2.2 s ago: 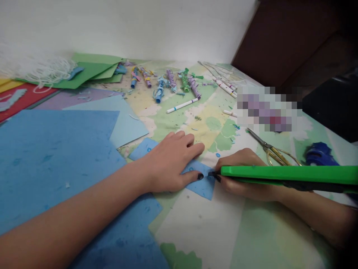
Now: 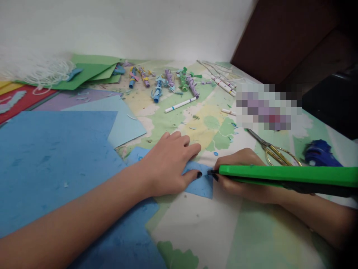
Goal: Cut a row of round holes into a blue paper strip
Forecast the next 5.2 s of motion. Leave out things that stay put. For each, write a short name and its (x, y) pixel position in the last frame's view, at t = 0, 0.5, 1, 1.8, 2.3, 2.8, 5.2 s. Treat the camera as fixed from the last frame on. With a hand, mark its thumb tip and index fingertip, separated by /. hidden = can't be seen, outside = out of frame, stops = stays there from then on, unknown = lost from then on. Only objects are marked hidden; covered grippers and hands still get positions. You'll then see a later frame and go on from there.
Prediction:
blue paper strip with circle marks: (190, 185) (191, 190) (192, 194) (192, 199) (187, 221) (186, 222) (179, 220)
left hand: (201, 173)/(191, 164) (201, 174)/(189, 167) (202, 176)/(188, 171) (200, 174)/(188, 175) (201, 176)/(186, 189) (201, 175)/(186, 187) (221, 221)/(220, 199)
right hand: (221, 176)/(223, 183) (224, 175)/(225, 183) (221, 177)/(223, 183) (223, 177)/(227, 184) (223, 177)/(233, 186) (223, 177)/(231, 186) (222, 176)/(233, 183)

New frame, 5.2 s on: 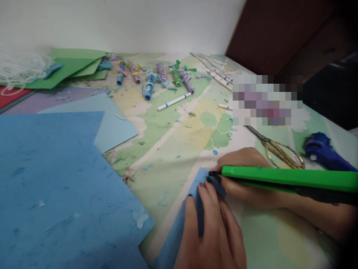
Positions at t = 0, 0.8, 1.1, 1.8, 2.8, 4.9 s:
blue paper strip with circle marks: (178, 228) (176, 231) (177, 232) (210, 182) (194, 224) (145, 255)
green utility knife: (294, 181) (298, 184) (299, 182) (318, 152) (316, 148) (331, 133)
left hand: (223, 226)/(221, 202) (225, 224)/(223, 201) (226, 225)/(223, 201) (227, 220)/(220, 191) (244, 185)/(231, 179) unknown
right hand: (222, 178)/(235, 186) (222, 179)/(240, 183) (223, 178)/(240, 185) (230, 154)/(232, 166) (248, 144)/(231, 136) (246, 148)/(223, 145)

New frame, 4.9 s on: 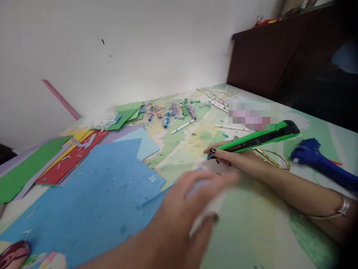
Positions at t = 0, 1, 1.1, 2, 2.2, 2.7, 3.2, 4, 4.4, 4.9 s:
blue paper strip with circle marks: (159, 202) (169, 198) (168, 198) (168, 198) (168, 198) (168, 199) (222, 213) (224, 216) stops
green utility knife: (256, 139) (238, 148) (237, 149) (237, 148) (238, 148) (243, 148) (248, 150) (242, 147) (242, 146) (241, 148)
right hand: (211, 151)/(205, 152) (210, 174)/(206, 174) (210, 174)/(206, 174) (211, 174)/(207, 174) (214, 175)/(207, 175) (215, 176)/(208, 176) (213, 175)/(208, 174) stops

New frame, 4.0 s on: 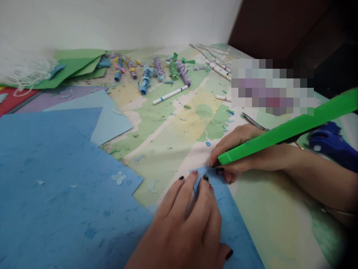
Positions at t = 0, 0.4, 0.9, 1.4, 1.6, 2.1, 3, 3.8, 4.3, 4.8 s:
blue paper strip with circle marks: (232, 228) (232, 228) (232, 228) (233, 229) (233, 229) (231, 234) (246, 233) (286, 236) (273, 205) (264, 199)
green utility knife: (291, 131) (292, 128) (288, 133) (290, 132) (291, 130) (299, 138) (297, 141) (301, 133) (310, 155) (315, 152)
left hand: (225, 240)/(215, 194) (226, 241)/(216, 195) (226, 242)/(217, 197) (226, 243)/(216, 199) (226, 242)/(217, 197) (203, 221)/(216, 197) (228, 231)/(223, 194) (243, 238)/(243, 203) (258, 238)/(235, 201) (256, 242)/(226, 200)
right hand: (225, 170)/(214, 164) (225, 169)/(214, 165) (226, 172)/(213, 166) (224, 172)/(213, 166) (223, 172)/(213, 167) (222, 173)/(213, 170) (221, 173)/(222, 173) (218, 173)/(220, 178) (224, 176)/(216, 172) (223, 176)/(217, 172)

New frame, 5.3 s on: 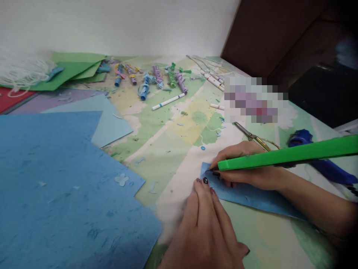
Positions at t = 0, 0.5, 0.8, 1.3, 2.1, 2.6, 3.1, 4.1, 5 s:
blue paper strip with circle marks: (249, 196) (251, 199) (225, 185) (226, 183) (223, 185) (220, 184) (220, 187) (230, 152) (228, 154)
green utility knife: (290, 155) (295, 162) (315, 165) (300, 160) (315, 166) (336, 176) (335, 180) (338, 190) (340, 192)
left hand: (243, 231)/(221, 197) (243, 233)/(221, 197) (258, 262)/(235, 209) (249, 252)/(220, 192) (207, 189)/(209, 193) (200, 162)/(200, 168) (201, 164)/(199, 169) (197, 172)/(198, 177) (202, 166)/(201, 170)
right hand: (217, 175)/(214, 175) (217, 171)/(221, 175) (219, 177)/(220, 179) (218, 173)/(217, 175) (220, 174)/(222, 177) (221, 174)/(227, 179) (223, 175)/(235, 183) (223, 183)/(223, 186) (224, 182)/(245, 189)

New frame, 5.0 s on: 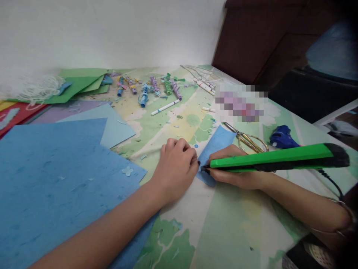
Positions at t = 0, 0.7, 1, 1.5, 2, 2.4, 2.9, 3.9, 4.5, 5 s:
blue paper strip with circle marks: (216, 148) (199, 146) (200, 146) (199, 146) (198, 145) (187, 123) (175, 127) outside hidden hidden
green utility knife: (275, 159) (279, 167) (284, 169) (282, 169) (283, 170) (284, 190) hidden hidden hidden hidden
left hand: (195, 159)/(195, 163) (196, 163)/(190, 171) (195, 162)/(190, 168) (195, 162)/(190, 169) (196, 163)/(190, 169) (184, 146)/(175, 158) (159, 171)/(142, 174) (132, 238)/(142, 215) (120, 247)/(120, 237) (118, 244)/(116, 240)
right hand: (213, 170)/(229, 173) (214, 172)/(226, 176) (212, 170)/(224, 177) (213, 170)/(221, 177) (215, 172)/(225, 179) (216, 151)/(218, 156) (215, 137)/(211, 139) (133, 250)/(153, 224) unknown

